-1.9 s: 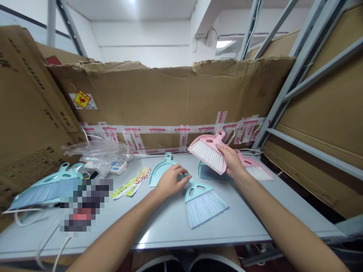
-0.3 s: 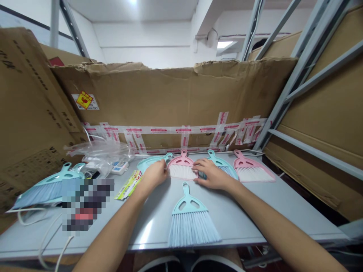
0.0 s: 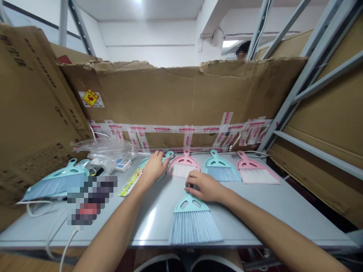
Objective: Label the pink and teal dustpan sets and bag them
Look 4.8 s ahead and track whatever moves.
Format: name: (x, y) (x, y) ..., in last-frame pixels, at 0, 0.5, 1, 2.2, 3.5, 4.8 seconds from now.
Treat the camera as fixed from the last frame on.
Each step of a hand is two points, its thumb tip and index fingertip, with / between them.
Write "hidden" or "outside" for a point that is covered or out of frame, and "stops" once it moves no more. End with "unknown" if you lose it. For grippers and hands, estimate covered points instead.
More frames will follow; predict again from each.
teal hand brush: (193, 217) (192, 214) (190, 206) (203, 179) (202, 183) (202, 184)
teal dustpan: (157, 162) (159, 166) (158, 158) (202, 183) stops
left hand: (166, 160)/(165, 159) (149, 160)/(153, 157) (146, 149)/(151, 143) (188, 177)/(190, 164) (197, 171)/(200, 168) (198, 174)/(199, 169)
right hand: (187, 190)/(186, 188) (187, 188)/(182, 187) (189, 180)/(182, 178) (201, 166)/(198, 151) (197, 167)/(196, 155) (198, 162)/(197, 162)

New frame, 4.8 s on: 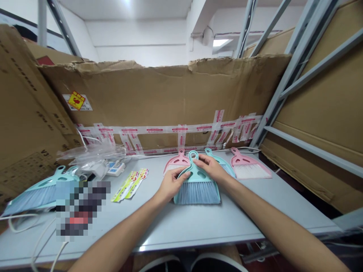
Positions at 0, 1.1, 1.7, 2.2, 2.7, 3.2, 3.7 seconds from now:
teal hand brush: (197, 184) (180, 174) (182, 168) (183, 165) (183, 165) (182, 166) (157, 165)
teal dustpan: (196, 182) (179, 174) (182, 167) (183, 164) (182, 164) (182, 165) (157, 164)
bunch of green-yellow labels: (130, 185) hidden (132, 187) (133, 189) (134, 190) (142, 202) (149, 200)
left hand: (193, 173)/(194, 168) (162, 154)/(163, 159) (144, 182)/(148, 174) (142, 189)/(140, 188) (135, 195)/(138, 180) (160, 195)/(160, 185) (149, 158)/(148, 164)
right hand: (192, 162)/(191, 162) (190, 165)/(189, 162) (192, 159)/(192, 160) (193, 159)/(193, 159) (193, 159)/(194, 159) (191, 161)/(192, 161) (190, 174)/(188, 173)

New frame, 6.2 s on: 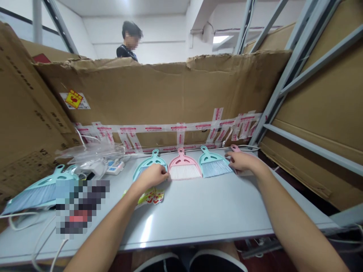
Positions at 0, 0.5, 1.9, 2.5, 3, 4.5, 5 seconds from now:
teal hand brush: (152, 163) (151, 163) (153, 172) (151, 171) (153, 172) (149, 169) (149, 169)
teal dustpan: (151, 162) (150, 163) (153, 171) (151, 170) (153, 172) (149, 168) (149, 168)
left hand: (166, 176)/(162, 180) (164, 175)/(159, 180) (153, 159)/(150, 166) (146, 156)/(145, 159) (162, 161)/(163, 163) (170, 167)/(171, 161) unknown
right hand: (232, 167)/(225, 159) (230, 168)/(224, 159) (223, 153)/(223, 149) (180, 191)/(175, 187) (173, 208)/(162, 204) (193, 168)/(192, 163) (174, 240)/(156, 215)

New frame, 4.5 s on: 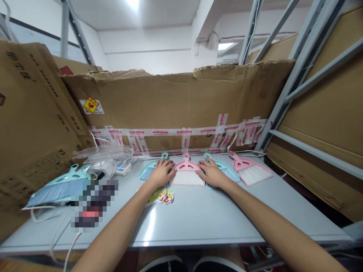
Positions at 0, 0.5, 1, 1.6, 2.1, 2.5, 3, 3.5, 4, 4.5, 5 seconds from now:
green-yellow label card: hidden hidden hidden hidden hidden hidden (168, 205) (181, 161) (186, 167) (188, 170) (189, 175)
right hand: (197, 171)/(196, 167) (179, 240)/(162, 214) (174, 233)/(163, 212) (175, 214)/(171, 212) (175, 213)/(171, 212) (178, 200)/(174, 208) (179, 199)/(169, 204) (205, 158)/(195, 160) (198, 164)/(189, 164) (191, 169)/(191, 163) (196, 171)/(194, 165)

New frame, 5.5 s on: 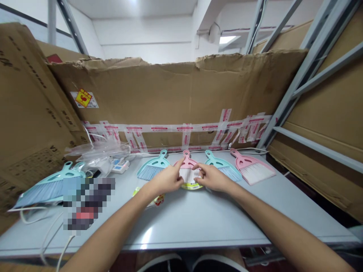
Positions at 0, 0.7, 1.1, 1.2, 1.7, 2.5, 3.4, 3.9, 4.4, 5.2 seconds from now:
left hand: (180, 180)/(186, 158) (180, 185)/(187, 162) (178, 185)/(189, 164) (177, 184)/(188, 164) (177, 182)/(188, 164) (176, 181)/(188, 164) (177, 180)/(190, 164) (179, 182)/(192, 165) (182, 182)/(194, 166) (179, 178)/(185, 167)

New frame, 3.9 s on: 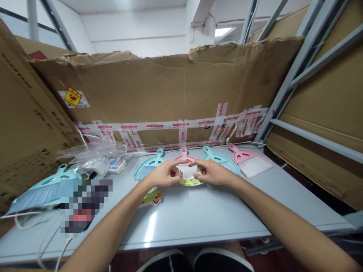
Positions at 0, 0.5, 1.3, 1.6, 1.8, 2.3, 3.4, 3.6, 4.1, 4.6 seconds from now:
green-yellow label card: (191, 181) (191, 182) (189, 176) (188, 174) (187, 173) stops
green-yellow label card: hidden hidden hidden hidden hidden hidden (156, 199) (159, 197) (170, 188) (195, 150)
left hand: (176, 180)/(189, 162) (180, 179)/(191, 163) (177, 176)/(183, 164) (175, 174)/(182, 163) (175, 173)/(181, 164) (175, 170)/(181, 162) (175, 163)/(174, 162) (176, 163)/(175, 164) (175, 160)/(175, 163) (175, 155)/(178, 155)
right hand: (196, 176)/(189, 169) (197, 176)/(188, 169) (195, 172)/(191, 163) (195, 169)/(191, 163) (195, 168)/(192, 162) (194, 166)/(191, 160) (176, 205)/(167, 203) (177, 200)/(171, 203) (184, 184)/(179, 185) (199, 152)/(203, 149)

